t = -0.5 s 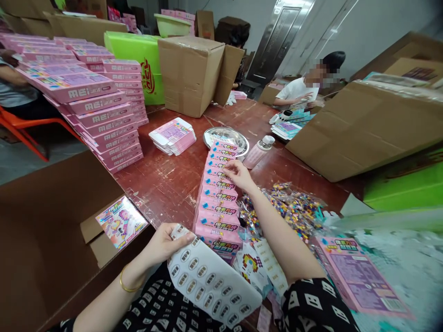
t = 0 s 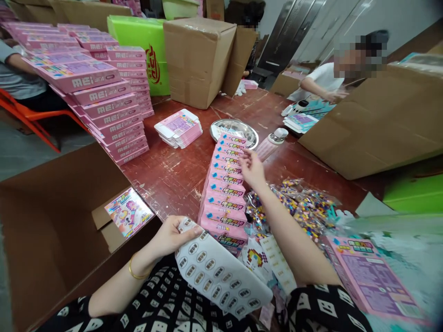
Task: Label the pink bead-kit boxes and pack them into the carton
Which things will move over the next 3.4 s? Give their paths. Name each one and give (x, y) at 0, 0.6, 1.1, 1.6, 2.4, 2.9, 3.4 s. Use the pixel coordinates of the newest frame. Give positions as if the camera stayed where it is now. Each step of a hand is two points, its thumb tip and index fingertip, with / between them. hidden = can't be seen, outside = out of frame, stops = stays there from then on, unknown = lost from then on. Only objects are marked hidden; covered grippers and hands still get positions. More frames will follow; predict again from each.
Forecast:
white sticker label sheet: (220, 272) (227, 273) (231, 294) (208, 256) (205, 247) (213, 278) (196, 270)
left hand: (203, 230)/(196, 237) (219, 238)/(212, 248) (212, 228)/(207, 245) (187, 208)/(186, 228) (190, 202)/(187, 223) (199, 222)/(191, 240) (193, 246)/(186, 253)
right hand: (236, 159)/(237, 153) (232, 246)/(229, 244) (240, 266)/(237, 270) (230, 152)/(229, 144) (235, 144)/(236, 137) (198, 229)/(192, 228) (223, 207)/(222, 204)

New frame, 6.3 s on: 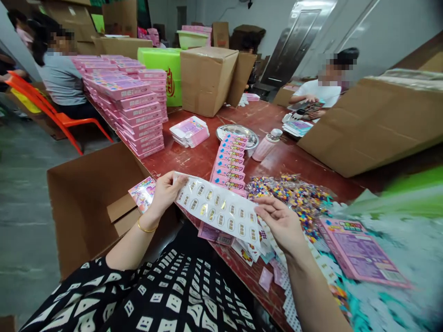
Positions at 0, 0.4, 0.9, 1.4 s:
white sticker label sheet: (218, 208) (219, 201) (217, 187) (193, 172)
left hand: (186, 175)/(180, 185) (195, 187)/(188, 176) (219, 250)/(226, 236) (220, 190)/(213, 184)
right hand: (254, 207)/(255, 201) (254, 203)/(256, 197) (272, 205)/(266, 206) (230, 197)/(229, 205)

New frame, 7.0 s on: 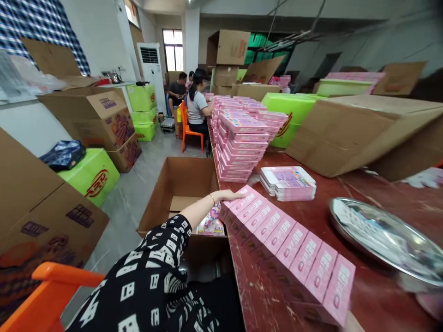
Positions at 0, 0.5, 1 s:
batch of pink bead-kit boxes: (287, 251) (312, 263) (283, 232)
left hand: (249, 200)/(237, 204) (240, 231)/(244, 210) (245, 202)/(235, 207)

